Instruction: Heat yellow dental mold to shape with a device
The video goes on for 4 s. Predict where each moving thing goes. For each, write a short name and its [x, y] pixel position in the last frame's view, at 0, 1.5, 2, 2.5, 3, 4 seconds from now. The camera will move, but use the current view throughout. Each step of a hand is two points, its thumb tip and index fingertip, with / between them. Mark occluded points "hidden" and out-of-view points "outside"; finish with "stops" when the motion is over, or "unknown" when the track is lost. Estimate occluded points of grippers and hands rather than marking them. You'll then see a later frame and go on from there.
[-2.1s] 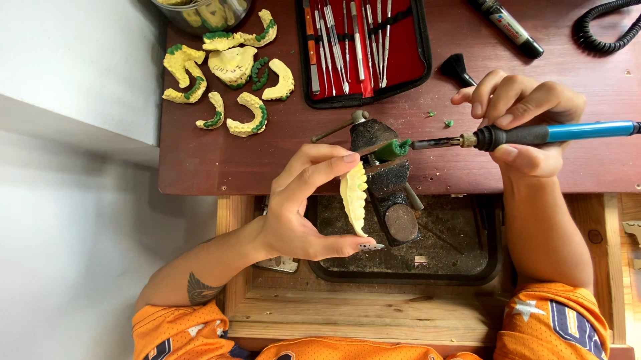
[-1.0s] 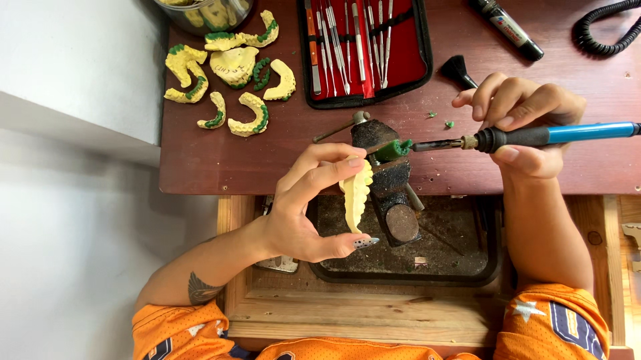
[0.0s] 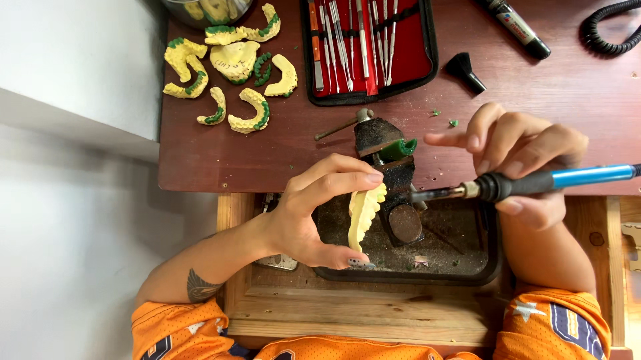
blue soldering iron: [534, 183] [518, 192] [521, 189] [520, 187] [520, 185] [520, 181]
right hand: [503, 200]/[515, 170] [486, 207]/[495, 187] [489, 206]/[498, 183] [488, 205]/[497, 181] [493, 203]/[495, 179] [495, 200]/[495, 174]

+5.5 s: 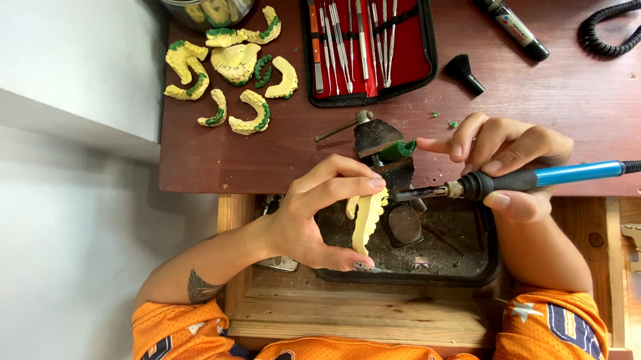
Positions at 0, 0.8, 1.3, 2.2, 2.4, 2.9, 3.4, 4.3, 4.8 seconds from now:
blue soldering iron: [521, 180] [551, 132] [546, 133] [546, 131] [548, 132] [526, 187] [519, 189] stops
left hand: [371, 265]/[377, 187] [376, 252]/[365, 202] [379, 252]/[365, 195] [378, 254]/[366, 192] [377, 249]/[362, 189] [379, 254]/[364, 188] [377, 250]/[367, 187] stops
right hand: [494, 197]/[497, 173] [529, 149]/[531, 123] [513, 147]/[522, 126] [514, 147]/[524, 126] [519, 148]/[525, 125] [499, 205]/[502, 177] [490, 205]/[493, 181] stops

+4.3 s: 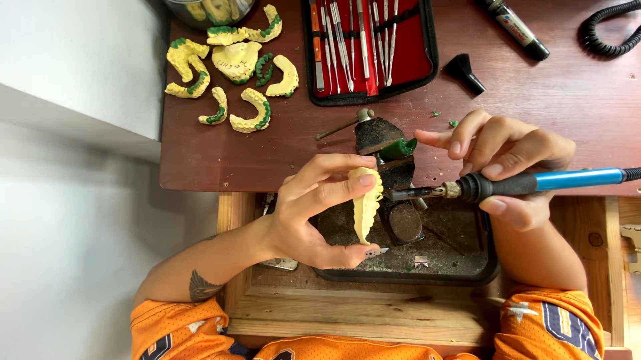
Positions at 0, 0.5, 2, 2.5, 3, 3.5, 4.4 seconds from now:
yellow dental mold: [367, 204] [367, 204] [365, 205] [366, 201] [367, 204] [358, 234] [364, 183]
blue soldering iron: [519, 184] [520, 183] [550, 155] [558, 122] [564, 124] [567, 121] [546, 132]
left hand: [378, 248]/[370, 183] [377, 247]/[370, 184] [379, 245]/[360, 184] [374, 228]/[366, 205] [376, 232]/[362, 205] [378, 271]/[351, 227] [379, 204]/[360, 175]
right hand: [490, 203]/[495, 177] [491, 202]/[495, 175] [528, 171]/[531, 141] [535, 142]/[545, 106] [531, 147]/[542, 112] [539, 143]/[554, 107] [512, 151]/[522, 121]

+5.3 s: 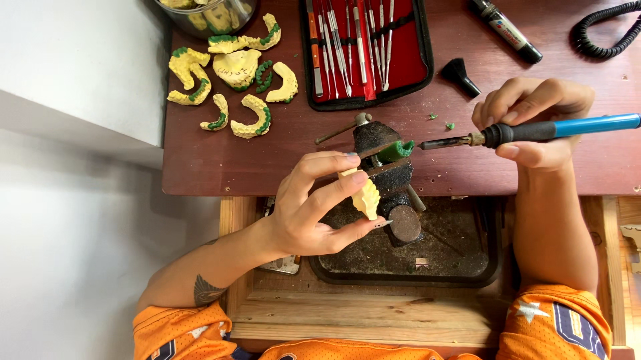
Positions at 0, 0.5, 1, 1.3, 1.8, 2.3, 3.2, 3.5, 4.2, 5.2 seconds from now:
yellow dental mold: [365, 194] [361, 199] [362, 217] [366, 214] [358, 205] [353, 200] [352, 205] stops
blue soldering iron: [541, 131] [539, 130] [539, 130] [547, 132] [514, 191] [512, 195] [505, 200] stops
left hand: [380, 219]/[359, 179] [376, 230]/[355, 172] [366, 266]/[372, 182] [365, 262]/[379, 181] [345, 242]/[374, 184] [339, 222]/[373, 182] [343, 241]/[367, 184] [346, 241]/[368, 184] [346, 245]/[369, 185] [350, 249]/[370, 186]
right hand: [504, 150]/[513, 123] [504, 149]/[514, 122] [505, 149]/[514, 122] [514, 154]/[521, 125] [479, 211]/[487, 185] [476, 212]/[488, 187] [467, 213]/[482, 189] [464, 213]/[480, 191] [463, 214]/[479, 191] [468, 210]/[482, 185]

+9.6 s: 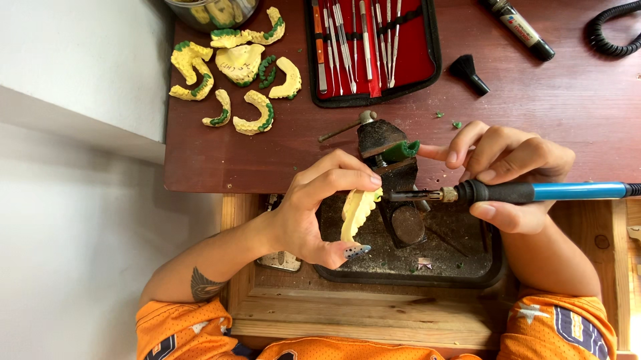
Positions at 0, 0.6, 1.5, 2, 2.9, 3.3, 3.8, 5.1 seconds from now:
yellow dental mold: [359, 209] [359, 210] [359, 209] [358, 209] [357, 213] [359, 211] [349, 201] [370, 199]
blue soldering iron: [517, 192] [518, 191] [516, 192] [515, 193] [554, 137] [554, 139] [548, 137] [543, 138]
left hand: [354, 252]/[375, 187] [356, 250]/[375, 187] [356, 252]/[375, 187] [356, 250]/[375, 187] [362, 255]/[358, 199] [360, 246]/[356, 210] [340, 244]/[355, 176] [348, 186]/[358, 159]
right hand: [480, 207]/[494, 182] [482, 205]/[495, 180] [480, 205]/[493, 182] [480, 207]/[492, 183] [523, 158]/[538, 126] [520, 162]/[533, 130] [513, 155]/[526, 126] [507, 156]/[520, 128]

